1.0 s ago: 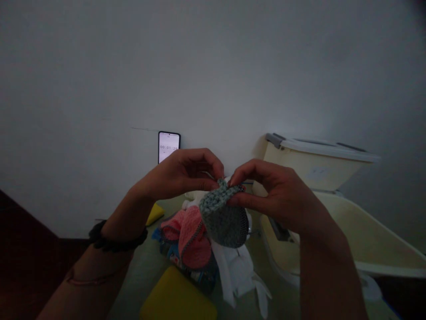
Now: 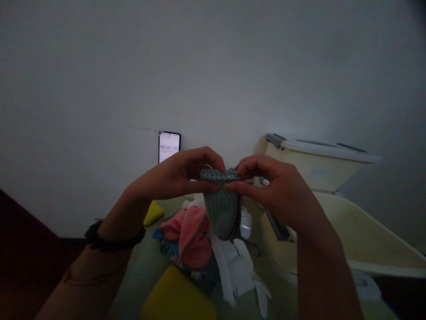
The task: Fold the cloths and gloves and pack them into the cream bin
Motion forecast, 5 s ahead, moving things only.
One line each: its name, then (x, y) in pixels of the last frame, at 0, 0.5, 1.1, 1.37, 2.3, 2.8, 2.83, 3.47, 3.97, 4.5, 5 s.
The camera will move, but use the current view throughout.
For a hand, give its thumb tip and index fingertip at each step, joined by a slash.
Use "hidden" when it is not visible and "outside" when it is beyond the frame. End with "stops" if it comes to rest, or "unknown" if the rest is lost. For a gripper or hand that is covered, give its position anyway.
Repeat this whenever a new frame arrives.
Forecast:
green cloth with checkered trim: (222, 204) (226, 205) (215, 203) (209, 181) (216, 192) (224, 166) (225, 165) (220, 183) (228, 193) (274, 171) (310, 211)
left hand: (216, 191)/(223, 175) (217, 192)/(225, 176) (218, 183)/(219, 167) (209, 158)/(203, 147) (217, 166)/(209, 160) (215, 161)/(216, 151) (218, 165)/(219, 156) (225, 176)/(227, 171) (228, 196)/(235, 192) (273, 215)/(264, 205) (285, 218)/(289, 208)
right hand: (227, 186)/(236, 179) (231, 183)/(235, 178) (220, 195)/(222, 189) (216, 208)/(215, 196) (227, 222)/(225, 205) (230, 200)/(231, 194) (230, 199)/(231, 193) (224, 205)/(221, 188) (237, 172)/(236, 176) (280, 155)/(273, 155) (304, 196)/(295, 197)

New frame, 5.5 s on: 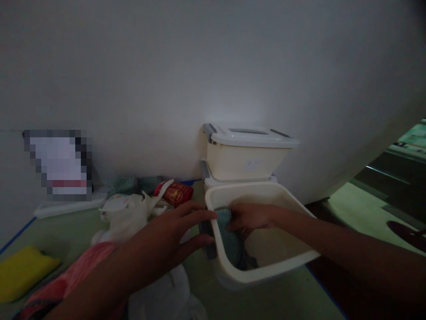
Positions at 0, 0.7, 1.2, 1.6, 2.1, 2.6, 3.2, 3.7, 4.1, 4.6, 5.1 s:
white tissue: (129, 219) (129, 219) (129, 219) (129, 219) (129, 219) (129, 219) (129, 219) (143, 240) (146, 245) (136, 250) (131, 240)
pink cloth with checkered trim: (80, 271) (80, 271) (80, 271) (80, 271) (80, 271) (93, 307) (84, 271) (57, 267) outside outside outside
left hand: (208, 238)/(220, 217) (207, 237)/(218, 217) (207, 236)/(219, 216) (207, 236)/(217, 217) (148, 229)/(155, 221) (103, 289)/(117, 264) (77, 253)/(81, 236) (59, 251)/(71, 231) (107, 278)/(118, 261) (103, 280)/(116, 271) (90, 273)/(96, 254)
right hand: (227, 229)/(224, 228) (235, 240)/(224, 226) (232, 257)/(211, 229) (233, 244)/(217, 227) (202, 219)/(200, 219) (130, 272)/(126, 247) (145, 259)/(155, 229) (150, 260)/(143, 246) (144, 268)/(127, 265) (122, 291)/(124, 268) (126, 282)/(123, 277)

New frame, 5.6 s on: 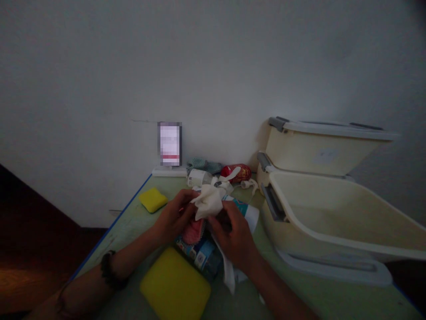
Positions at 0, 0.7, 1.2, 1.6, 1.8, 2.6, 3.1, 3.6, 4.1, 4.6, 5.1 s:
white tissue: (208, 202) (207, 203) (216, 201) (217, 201) (216, 201) (204, 206) (208, 206) (205, 202) (198, 208) (195, 192) (184, 157)
left hand: (195, 204)/(198, 199) (196, 201)/(192, 212) (201, 211)/(204, 209) (198, 204)/(203, 206) (198, 205)/(202, 208) (201, 217)/(205, 211) (202, 218)/(207, 216) (199, 211)/(199, 213) (187, 199)/(185, 196) (189, 173)/(185, 171) (193, 137)/(193, 137)
right hand: (211, 219)/(211, 207) (216, 217)/(211, 203) (210, 220)/(221, 192) (219, 216)/(225, 188) (216, 218)/(224, 189) (214, 225)/(206, 209) (216, 216)/(209, 209) (217, 216)/(219, 199) (227, 214)/(227, 196) (223, 208)/(227, 192) (225, 208)/(226, 191)

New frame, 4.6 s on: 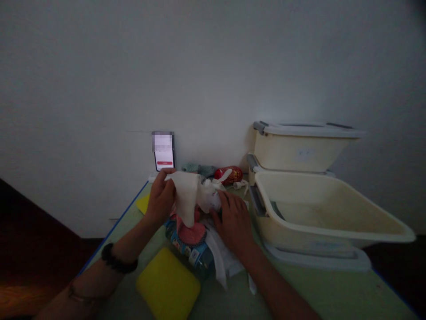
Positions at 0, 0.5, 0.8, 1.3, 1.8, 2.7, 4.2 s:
white tissue: (186, 195) (174, 164) (176, 188) (180, 184) (168, 196) (166, 202) hidden
pink cloth with checkered trim: (190, 230) (190, 230) (190, 230) (190, 230) (178, 200) (174, 159) (177, 206)
left hand: (179, 178)/(176, 176) (180, 146)/(180, 145) (186, 167)/(184, 168) (167, 162)/(167, 163) (168, 184)/(167, 187) (176, 158)/(179, 153) (183, 198)/(194, 188)
right hand: (215, 209)/(218, 193) (216, 209)/(217, 193) (216, 210)/(217, 194) (214, 209)/(218, 183) (205, 170)/(207, 173) (207, 159)/(215, 148) (213, 204)/(211, 201)

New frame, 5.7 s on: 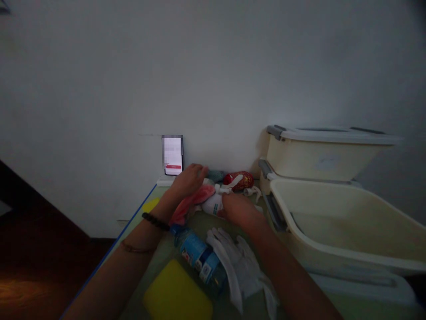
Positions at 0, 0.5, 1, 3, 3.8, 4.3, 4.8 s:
green cloth with checkered trim: (214, 175) (211, 163) (198, 174) (218, 201) (234, 191) (216, 213) (217, 217)
left hand: (206, 174)/(207, 173) (203, 151)/(203, 150) (183, 143)/(179, 137) (184, 149)/(187, 160) (182, 142)/(182, 146) (212, 169)/(214, 172) (216, 176)/(219, 185)

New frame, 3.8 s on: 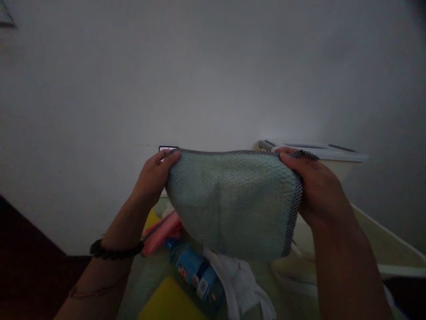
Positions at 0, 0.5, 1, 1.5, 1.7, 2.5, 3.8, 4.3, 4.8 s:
green cloth with checkered trim: (232, 202) (214, 224) (215, 228) (214, 227) (197, 220) (208, 232) (198, 231) (196, 230) (206, 233)
left hand: (183, 155)/(183, 158) (212, 181)/(213, 184) (217, 189)/(219, 197) (206, 185)/(205, 195) (183, 156)/(184, 166) (196, 183)/(192, 174) (189, 173)/(179, 171) (188, 171)/(180, 169) (191, 191)/(200, 180)
right hand: (277, 154)/(273, 155) (230, 204)/(224, 187) (224, 192)/(226, 189) (223, 205)/(223, 192) (224, 195)/(229, 194) (234, 180)/(238, 186) (232, 184)/(243, 184) (232, 187)/(249, 183) (231, 185)/(230, 184)

